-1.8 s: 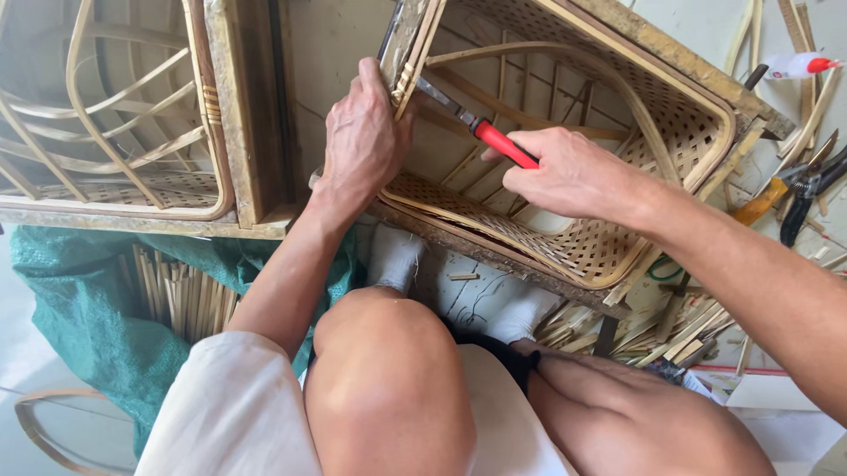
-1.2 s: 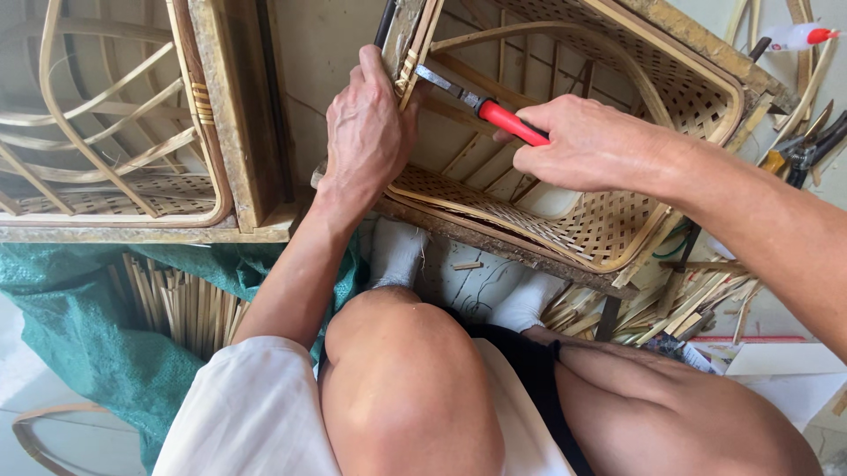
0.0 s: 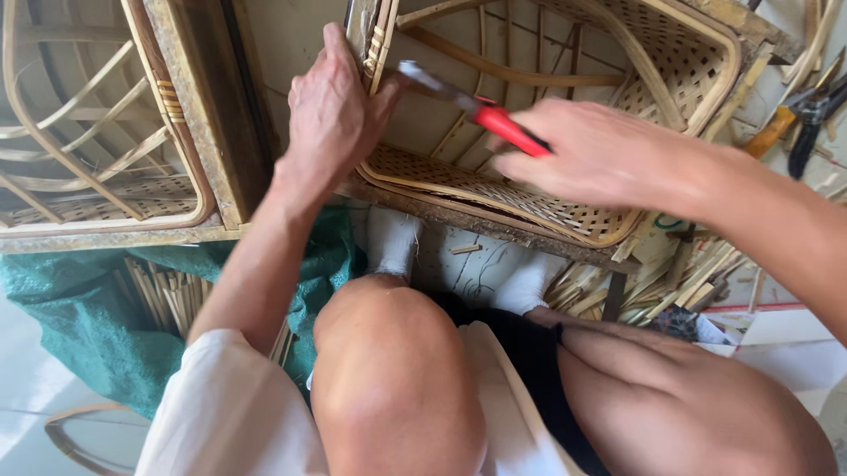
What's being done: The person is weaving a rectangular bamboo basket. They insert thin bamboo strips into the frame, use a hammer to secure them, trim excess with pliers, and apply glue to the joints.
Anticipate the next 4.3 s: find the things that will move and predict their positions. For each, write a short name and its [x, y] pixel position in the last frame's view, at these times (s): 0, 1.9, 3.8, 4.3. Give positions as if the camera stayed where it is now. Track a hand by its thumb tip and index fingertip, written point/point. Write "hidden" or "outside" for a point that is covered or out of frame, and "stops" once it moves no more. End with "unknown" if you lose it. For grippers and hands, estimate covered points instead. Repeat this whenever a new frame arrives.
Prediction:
woven bamboo basket in wooden frame: [543, 106] [486, 112] [542, 112] [539, 127]
red-handled pliers: [483, 112] [650, 241] [805, 157] [805, 157]
left hand: [392, 79]/[343, 45] [616, 73]/outside unknown
right hand: [513, 164]/[540, 165] [635, 269]/[598, 241] [621, 18]/[571, 7] [614, 25]/[556, 29]

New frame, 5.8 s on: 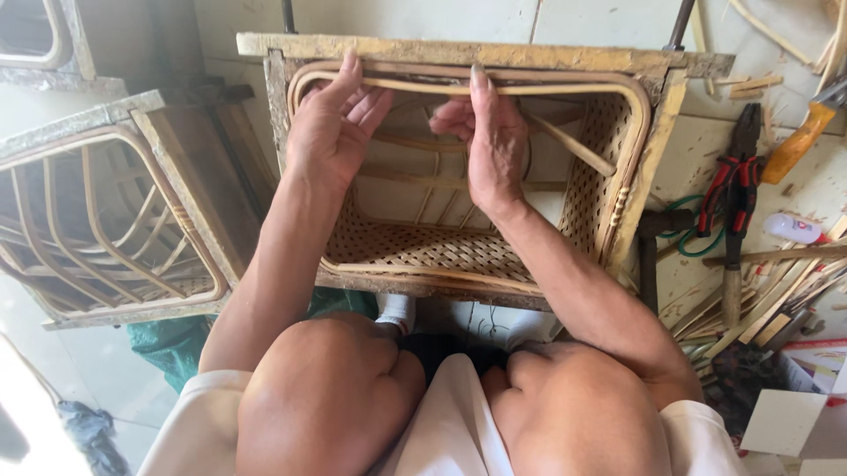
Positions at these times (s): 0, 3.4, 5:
woven bamboo basket in wooden frame: [463, 172] [417, 193] hidden
long bamboo strip: hidden [417, 176] [406, 147]
left hand: [349, 55]/[355, 60] [277, 206]/[241, 187] unknown
right hand: [484, 84]/[455, 97] [285, 175]/[276, 176] [802, 181]/[784, 200]

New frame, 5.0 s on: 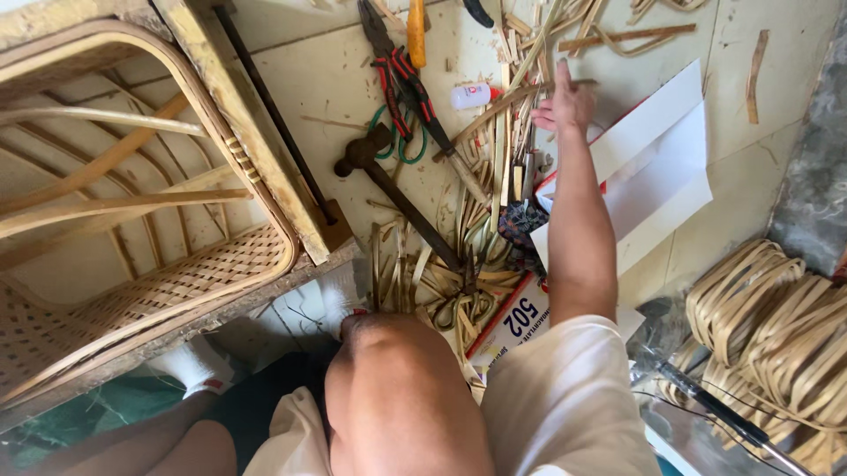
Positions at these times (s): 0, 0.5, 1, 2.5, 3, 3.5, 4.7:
woven bamboo basket in wooden frame: hidden [130, 185] [130, 204] [120, 176] [121, 182] [123, 188] [135, 212]
knife with wooden handle: [457, 161] [457, 161] [457, 161] [457, 161] [457, 161] [457, 161] [461, 105]
long bamboo strip: hidden [633, 104] [43, 287] [40, 213] [61, 190] stops
right hand: [542, 63]/[539, 85] outside outside [60, 216]/[8, 155] [363, 70]/[355, 38] [273, 288]/[216, 244] [444, 118]/[461, 105]

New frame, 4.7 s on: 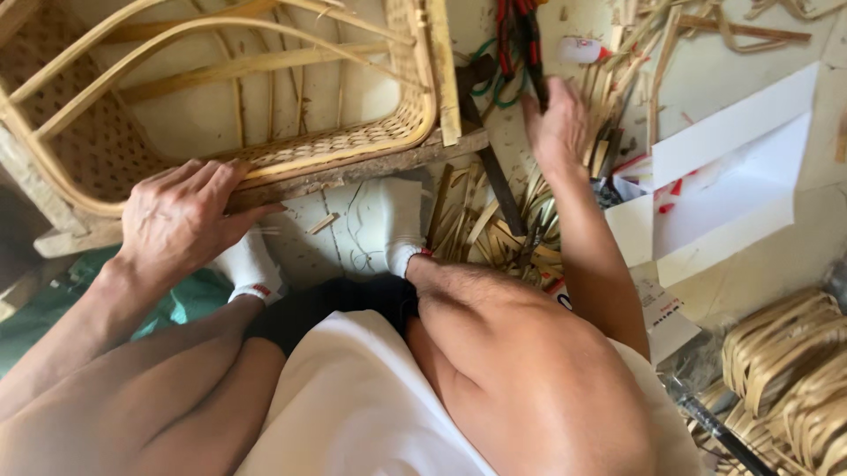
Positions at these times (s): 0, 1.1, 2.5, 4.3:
woven bamboo basket in wooden frame: [225, 86] [247, 115] [237, 82] [233, 67]
knife with wooden handle: [540, 86] [390, 186] [386, 177] hidden
left hand: [275, 209]/[243, 169] [276, 174]/[257, 168] [284, 207]/[265, 158] [274, 220]/[265, 173]
right hand: [527, 92]/[546, 83] [424, 213]/[383, 182] [448, 205]/[400, 173] outside

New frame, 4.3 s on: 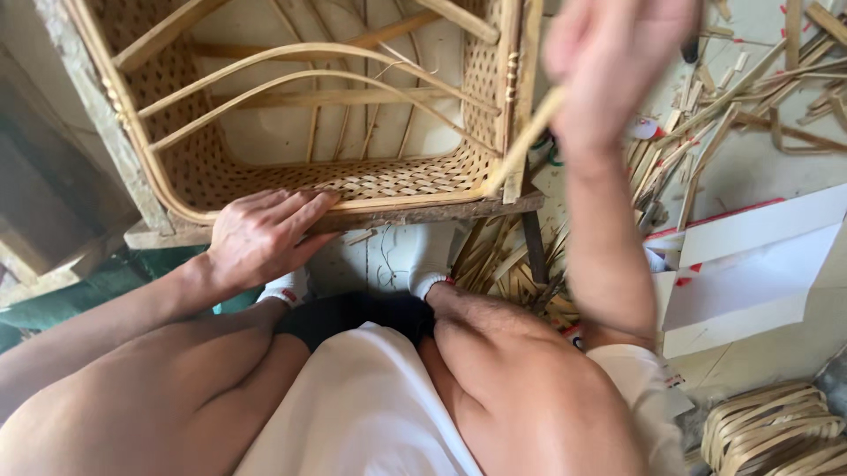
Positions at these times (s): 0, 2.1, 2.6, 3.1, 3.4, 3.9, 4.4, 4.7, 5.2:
woven bamboo basket in wooden frame: [318, 99] hidden [327, 70] [326, 85] [340, 109] [343, 110] [348, 91] [334, 75] [354, 89]
short bamboo strip: [529, 132] [473, 130] [546, 68] stops
short bamboo strip: hidden hidden hidden outside [436, 147] [425, 153] [435, 134] [488, 72] [488, 72]
right hand: outside/[534, 1] outside unknown

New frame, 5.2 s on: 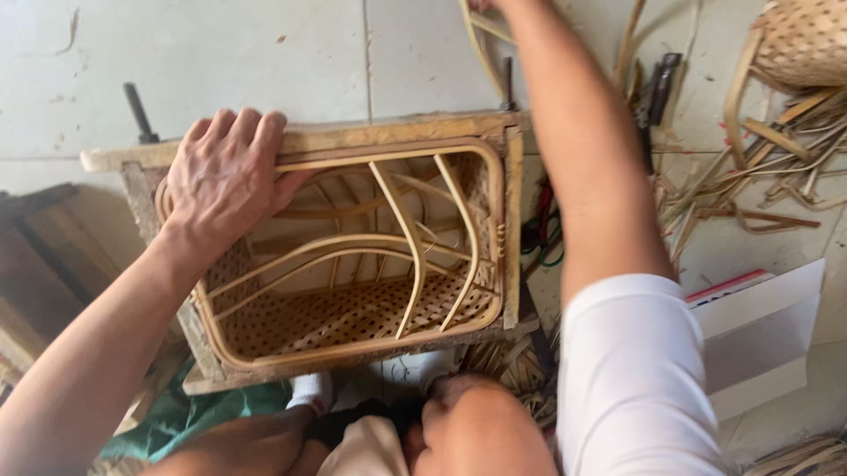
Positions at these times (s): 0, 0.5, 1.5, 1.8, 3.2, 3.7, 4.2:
woven bamboo basket in wooden frame: [344, 251] [338, 272] [373, 243] [381, 237] hidden [364, 247] [330, 267]
short bamboo strip: [483, 46] [380, 286] [386, 281] [389, 281] [393, 287] [383, 279] [343, 265]
left hand: [310, 170]/[270, 125] [324, 377]/[307, 313] unknown
right hand: outside [373, 181]/[358, 206] [378, 190]/[367, 172] [358, 189]/[360, 158] [370, 205]/[365, 169] [356, 205]/[355, 180] unknown

